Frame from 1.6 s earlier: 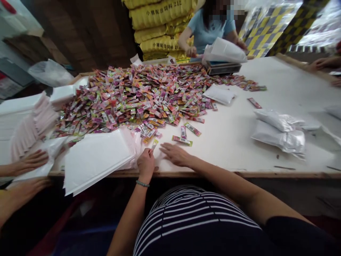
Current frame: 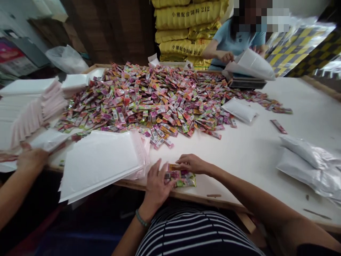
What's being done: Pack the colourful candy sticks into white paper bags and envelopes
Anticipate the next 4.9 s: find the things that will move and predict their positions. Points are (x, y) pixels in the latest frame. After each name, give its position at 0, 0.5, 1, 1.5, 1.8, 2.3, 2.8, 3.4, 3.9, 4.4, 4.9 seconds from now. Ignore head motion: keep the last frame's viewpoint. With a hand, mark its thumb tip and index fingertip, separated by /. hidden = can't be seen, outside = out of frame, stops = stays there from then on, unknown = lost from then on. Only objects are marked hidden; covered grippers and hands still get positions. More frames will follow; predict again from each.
bunch of colourful candy sticks: (180, 176) (185, 175) (188, 179) (186, 174) (185, 173) (185, 170) (181, 172) (179, 175) (180, 174) (180, 165) (201, 158)
white padded envelope: (107, 158) (107, 158) (107, 158) (107, 158) (107, 158) (107, 158) (107, 158) (107, 158) (110, 156) (129, 142) (162, 151)
left hand: (172, 179)/(167, 163) (186, 179)/(186, 164) (188, 182)/(189, 169) (187, 182)/(187, 171) (181, 180)/(178, 166) (184, 170)/(176, 150) (161, 177)/(166, 175) (169, 178)/(167, 173) (144, 156)/(141, 153) (149, 156)/(153, 146) (180, 168)/(185, 156)
right hand: (177, 163)/(175, 164) (175, 135)/(172, 131) (185, 144)/(187, 147) (173, 152)/(174, 152) (173, 136)/(170, 139) (188, 162)/(184, 154) (182, 166)/(179, 155) (181, 189)/(176, 161) (179, 187)/(176, 161) (182, 172)/(176, 164) (200, 163)/(196, 161)

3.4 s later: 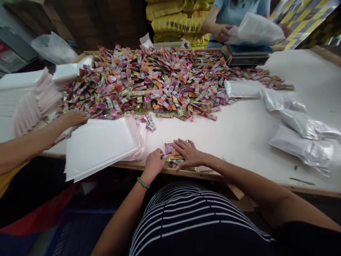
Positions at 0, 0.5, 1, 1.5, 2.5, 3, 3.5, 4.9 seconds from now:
bunch of colourful candy sticks: (173, 156) (174, 155) (174, 148) (192, 138) (176, 153) (172, 155) (180, 141) (160, 112)
white padded envelope: (104, 142) (105, 142) (121, 128) (156, 136) (143, 138) (137, 136) (152, 126) (143, 132)
left hand: (164, 160)/(162, 156) (136, 139)/(134, 138) (141, 139)/(145, 130) (174, 150)/(179, 139) (167, 156)/(172, 138) (162, 155)/(168, 137) (174, 145)/(180, 126) (156, 124)/(157, 108)
right hand: (175, 169)/(171, 144) (174, 167)/(170, 145) (176, 154)/(171, 147) (191, 142)/(188, 142) (174, 152)/(167, 144) (167, 154)/(163, 146) (187, 141)/(177, 137) (174, 114)/(161, 98)

